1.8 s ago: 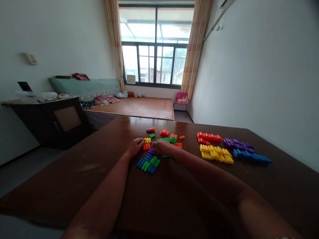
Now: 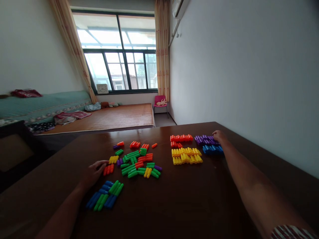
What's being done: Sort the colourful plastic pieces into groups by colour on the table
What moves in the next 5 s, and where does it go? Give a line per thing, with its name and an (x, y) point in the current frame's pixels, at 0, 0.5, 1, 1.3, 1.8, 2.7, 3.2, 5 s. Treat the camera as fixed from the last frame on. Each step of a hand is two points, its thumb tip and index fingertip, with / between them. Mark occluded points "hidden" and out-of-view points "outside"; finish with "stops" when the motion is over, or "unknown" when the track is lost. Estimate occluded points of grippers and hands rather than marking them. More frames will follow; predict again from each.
purple plastic piece: (120, 161) (120, 161) (118, 164) (130, 151) (216, 132) hidden hidden hidden
right hand: (213, 135)/(212, 135) (154, 145)/(152, 144) (118, 169)/(116, 162) (130, 157)/(125, 150) (213, 135)/(211, 133) (204, 133)/(201, 131) (159, 170)/(157, 168) (167, 136)/(166, 136)

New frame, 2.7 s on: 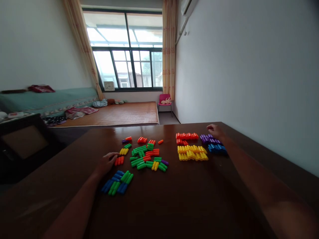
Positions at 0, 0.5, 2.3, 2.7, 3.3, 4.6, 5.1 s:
orange plastic piece: (129, 139) (129, 139) (129, 139) (129, 139) (132, 136) (136, 148) (136, 148)
right hand: (209, 131)/(206, 129) (165, 164)/(163, 162) (173, 133)/(172, 133) (126, 146)/(124, 142) (126, 146)/(129, 142) unknown

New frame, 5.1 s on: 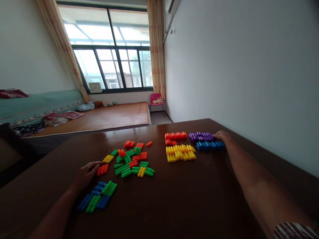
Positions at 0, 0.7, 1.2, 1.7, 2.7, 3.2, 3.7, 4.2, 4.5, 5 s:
green plastic piece: (144, 164) (144, 164) (145, 166) (153, 161) (205, 166) (202, 170) stops
green plastic piece: hidden hidden hidden hidden hidden hidden hidden (133, 176) (135, 173) (137, 164)
green plastic piece: (109, 189) (109, 189) (109, 189) (109, 189) (109, 189) (109, 189) (109, 189) (122, 184) stops
blue plastic piece: (103, 202) (103, 202) (103, 202) (103, 202) (103, 202) (103, 202) (103, 202) (118, 198) stops
left hand: (100, 165)/(103, 164) (101, 166)/(105, 164) (99, 165)/(104, 166) (99, 166)/(105, 167) (101, 167)/(102, 169) (95, 168)/(100, 165) (107, 174)/(107, 169) (107, 165)/(113, 161) (111, 173)/(116, 170) (111, 175)/(114, 172)
right hand: (213, 135)/(215, 138) (187, 132)/(186, 131) (147, 167)/(148, 165) (157, 163)/(159, 160) (203, 168)/(205, 164) (202, 165)/(206, 162) (208, 159)/(207, 158) (148, 164)/(148, 160) (136, 174)/(137, 168) (140, 167)/(138, 162)

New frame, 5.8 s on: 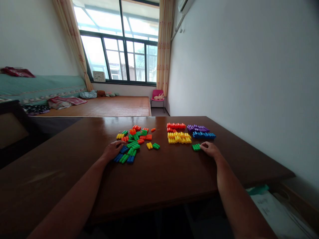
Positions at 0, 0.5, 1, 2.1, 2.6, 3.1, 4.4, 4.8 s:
green plastic piece: hidden hidden hidden (182, 130) (205, 146) stops
left hand: (123, 145)/(125, 144) (124, 145)/(126, 144) (123, 137)/(126, 135) (124, 142)/(127, 141) (125, 142)/(127, 141) (128, 143)/(131, 141) (118, 141)/(123, 140) (125, 144)/(129, 144)
right hand: (200, 147)/(201, 148) (192, 148)/(195, 143) (174, 140)/(173, 133) (183, 130)/(184, 129) (207, 145)/(209, 147) (171, 139)/(170, 138) unknown

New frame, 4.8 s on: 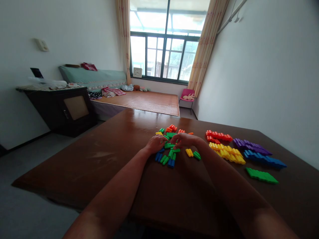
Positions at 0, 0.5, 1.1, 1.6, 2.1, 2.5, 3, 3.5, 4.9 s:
green plastic piece: (174, 142) (204, 143) (284, 176) (276, 175) (283, 181) stops
green plastic piece: (172, 155) (172, 155) (172, 155) (172, 155) (172, 155) (174, 148) (178, 138) (237, 144) (281, 177)
blue plastic piece: (171, 163) (171, 163) (171, 163) (171, 163) (171, 163) (172, 155) (173, 141) (162, 134) hidden
left hand: (165, 141)/(168, 142) (163, 140)/(166, 141) (163, 140)/(165, 140) (162, 140)/(164, 140) (159, 140)/(163, 140) (164, 140)/(168, 140) (175, 143)/(175, 138) (164, 136)/(164, 130) (162, 140)/(162, 137)
right hand: (174, 148)/(172, 145) (207, 143)/(202, 139) (285, 173)/(283, 174) (280, 173)/(280, 174) (187, 149)/(181, 147) (173, 153)/(174, 146) (178, 142)/(182, 139) (236, 148)/(238, 140) (315, 183)/(311, 174)

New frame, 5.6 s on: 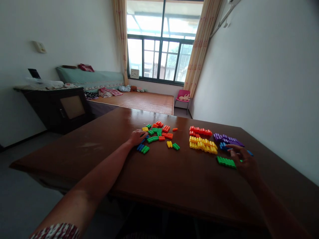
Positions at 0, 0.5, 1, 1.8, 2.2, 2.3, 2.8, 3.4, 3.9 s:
green plastic piece: hidden hidden hidden (154, 131) (159, 128) (168, 130) (232, 169) (229, 169) (229, 169)
green plastic piece: hidden hidden hidden hidden (143, 130) (142, 131) (145, 129) (155, 134) (156, 135)
left hand: (147, 135)/(148, 135) (147, 135)/(149, 135) (148, 135)/(149, 135) (147, 133)/(149, 129) (144, 130)/(146, 127) (144, 129)/(146, 127) (147, 129)/(147, 127) (153, 137)/(155, 133) (154, 137)/(155, 133)

